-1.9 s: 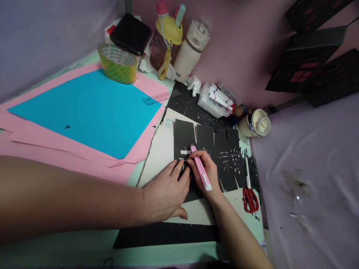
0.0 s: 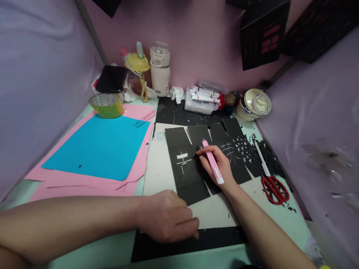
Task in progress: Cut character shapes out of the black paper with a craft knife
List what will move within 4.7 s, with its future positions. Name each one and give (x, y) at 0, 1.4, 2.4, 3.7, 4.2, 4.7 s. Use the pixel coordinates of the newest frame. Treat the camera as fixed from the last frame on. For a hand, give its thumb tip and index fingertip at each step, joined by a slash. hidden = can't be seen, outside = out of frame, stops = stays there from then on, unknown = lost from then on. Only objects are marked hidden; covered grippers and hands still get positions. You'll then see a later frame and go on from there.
pink craft knife: (213, 162) (212, 163) (217, 155) (203, 185) (206, 185) (203, 179)
black paper sheet with cut-out characters: (209, 158) (208, 161) (217, 162) (214, 154) (214, 159) (213, 157)
left hand: (201, 240)/(187, 227) (191, 184)/(191, 181) (187, 160)/(184, 149) (181, 156)/(185, 148) unknown
right hand: (201, 157)/(201, 153) (198, 160)/(199, 163) (206, 152)/(206, 156) (197, 181)/(190, 174) (200, 180)/(194, 175) (198, 179)/(192, 169)

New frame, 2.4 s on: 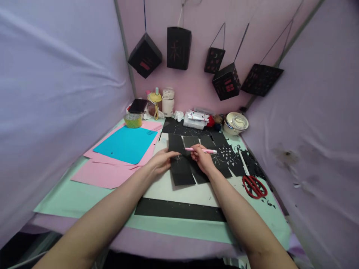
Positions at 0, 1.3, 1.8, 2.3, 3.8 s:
pink craft knife: (201, 150) (188, 165) (189, 165) (189, 162) (200, 155)
black paper sheet with cut-out characters: (204, 160) (199, 150) (199, 152) (200, 154) (201, 159)
left hand: (180, 153)/(179, 148) (175, 146)/(178, 143) unknown
right hand: (193, 148)/(193, 151) (184, 162)/(179, 156) (186, 162)/(182, 157) (186, 163)/(181, 154) (186, 153)/(185, 156)

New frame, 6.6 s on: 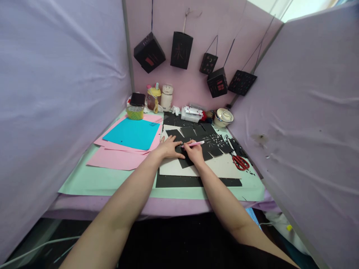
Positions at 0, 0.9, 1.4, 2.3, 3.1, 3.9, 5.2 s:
right hand: (185, 144)/(186, 147) (185, 143)/(186, 147) (185, 143)/(186, 147) (185, 143)/(186, 146) (187, 142)/(187, 144) (188, 143)/(187, 144) (191, 145)/(191, 138)

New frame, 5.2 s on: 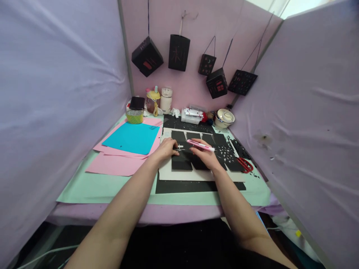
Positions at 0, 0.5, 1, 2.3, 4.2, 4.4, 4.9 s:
pink craft knife: (201, 146) (196, 151) (191, 146) (191, 151) stops
right hand: (191, 148)/(191, 141) (190, 151)/(189, 147) (198, 152)/(193, 145) (196, 154)/(191, 150) stops

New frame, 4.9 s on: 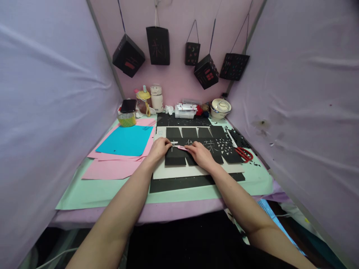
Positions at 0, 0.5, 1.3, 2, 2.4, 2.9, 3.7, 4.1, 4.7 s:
pink craft knife: (185, 149) (185, 147) (198, 135) (199, 134) (198, 137) (197, 137) (193, 145) (191, 156) (185, 136)
black paper sheet with cut-out characters: (201, 146) (201, 145) (202, 137) (195, 141) stops
left hand: (173, 144)/(171, 140) (170, 138)/(167, 135) (175, 138)/(165, 123) (161, 133)/(154, 122) outside/(212, 252) unknown
right hand: (188, 150)/(184, 147) (188, 149)/(185, 145) (201, 139)/(198, 132) (202, 140)/(203, 132) (200, 141)/(200, 134) (200, 142)/(199, 137) (196, 154)/(199, 146) (194, 165)/(196, 153) (190, 142)/(186, 141)

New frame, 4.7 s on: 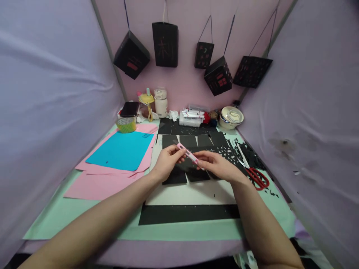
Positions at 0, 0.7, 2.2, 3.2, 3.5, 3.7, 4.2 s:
pink craft knife: (189, 155) (186, 160) (197, 157) (192, 160) (190, 165) stops
left hand: (189, 149)/(187, 153) (187, 157)/(186, 163) (178, 175)/(176, 153) (172, 163)/(172, 164) stops
right hand: (194, 164)/(190, 161) (187, 164)/(188, 172) (186, 156)/(183, 155) (182, 158)/(179, 158) (180, 161)/(180, 161) stops

